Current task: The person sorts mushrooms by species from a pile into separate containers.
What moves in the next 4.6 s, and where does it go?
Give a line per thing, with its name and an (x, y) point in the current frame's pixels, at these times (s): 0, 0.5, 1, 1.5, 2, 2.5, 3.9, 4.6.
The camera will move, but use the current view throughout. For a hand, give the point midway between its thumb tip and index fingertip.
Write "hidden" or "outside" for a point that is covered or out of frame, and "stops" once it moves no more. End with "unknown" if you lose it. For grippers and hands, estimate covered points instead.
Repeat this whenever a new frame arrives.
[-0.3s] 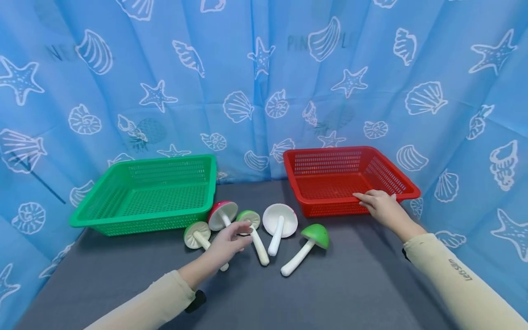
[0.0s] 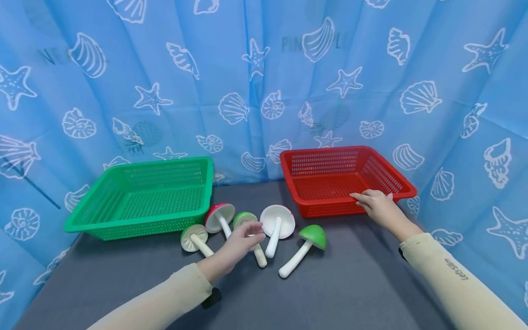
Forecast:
red-capped mushroom with wide white underside: (276, 227) (276, 227) (279, 228) (272, 217) (272, 201) (290, 182) (322, 156) (318, 164)
left hand: (269, 230) (276, 231) (284, 234) (276, 224) (278, 208) (295, 188) (328, 161) (326, 169)

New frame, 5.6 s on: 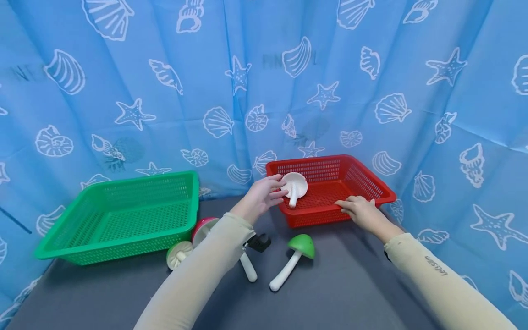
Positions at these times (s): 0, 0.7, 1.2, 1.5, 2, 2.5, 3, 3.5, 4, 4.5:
red-capped mushroom: (204, 231) (204, 231) (204, 231) (204, 231) (204, 231) (209, 237) (212, 233) (216, 223) (229, 212) (245, 201)
left hand: (287, 177) (243, 208) (218, 224) (209, 232) (212, 241) (213, 242) (217, 236) (221, 226) (234, 216) (251, 204)

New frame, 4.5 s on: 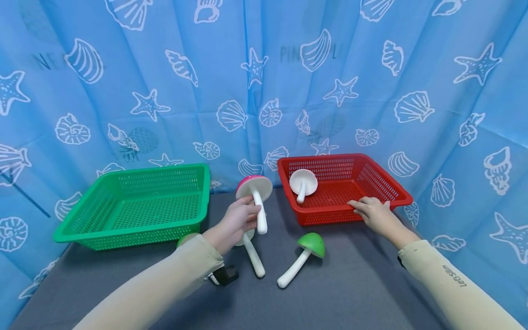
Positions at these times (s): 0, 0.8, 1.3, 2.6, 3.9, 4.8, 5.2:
red-capped mushroom: (257, 198) (296, 188) (310, 183) (327, 192) stops
left hand: (263, 201) (301, 190) (315, 183) (333, 177) (268, 181) (190, 193) (172, 204)
right hand: (357, 209) (356, 210) (357, 209) (357, 210) (358, 205) (347, 199) (340, 206)

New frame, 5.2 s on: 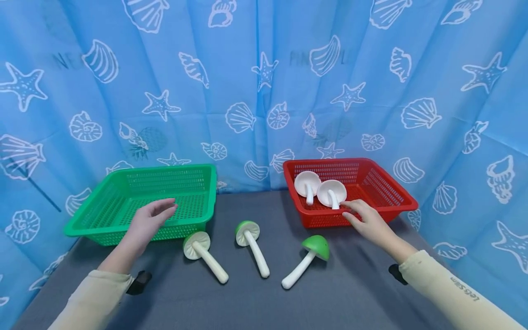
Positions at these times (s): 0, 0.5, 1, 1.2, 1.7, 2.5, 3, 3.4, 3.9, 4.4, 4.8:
green-capped mushroom with white stem: (308, 259) (308, 259) (308, 259) (308, 259) (308, 259) (311, 256) (308, 253) (293, 244) (267, 219) (254, 202) (236, 188)
left hand: (181, 202) (178, 224) (171, 225) stops
right hand: (346, 209) (333, 227) (323, 246) (323, 249) (318, 266) (315, 261) (310, 254) (295, 241) (271, 217) (258, 199) (241, 186)

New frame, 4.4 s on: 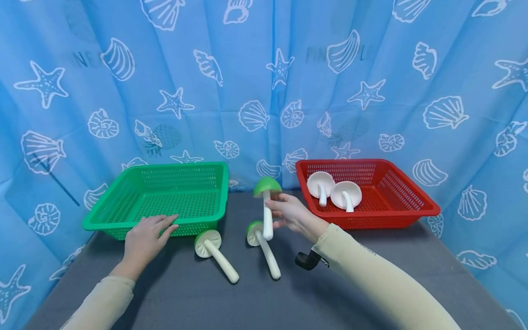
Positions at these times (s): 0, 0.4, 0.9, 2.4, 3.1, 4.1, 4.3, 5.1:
green-capped mushroom with white stem: (267, 204) (250, 188) (226, 180) (129, 218) stops
right hand: (270, 199) (253, 185) (230, 175) (236, 185) (266, 201) (277, 224) (277, 229) (265, 243)

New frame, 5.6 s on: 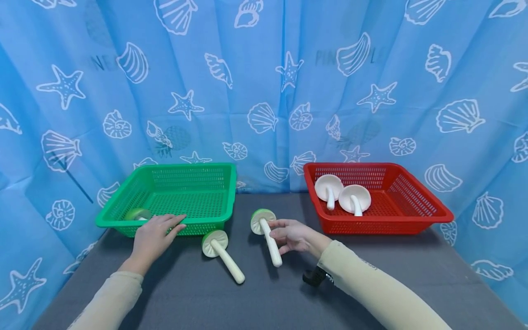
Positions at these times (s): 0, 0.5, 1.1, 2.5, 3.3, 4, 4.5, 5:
green-capped mushroom with cream stem: (267, 234) (261, 215) (241, 196) (212, 184) (175, 205) stops
right hand: (273, 230) (266, 210) (247, 193) (222, 184) (226, 188) (248, 207) (249, 229) (241, 237)

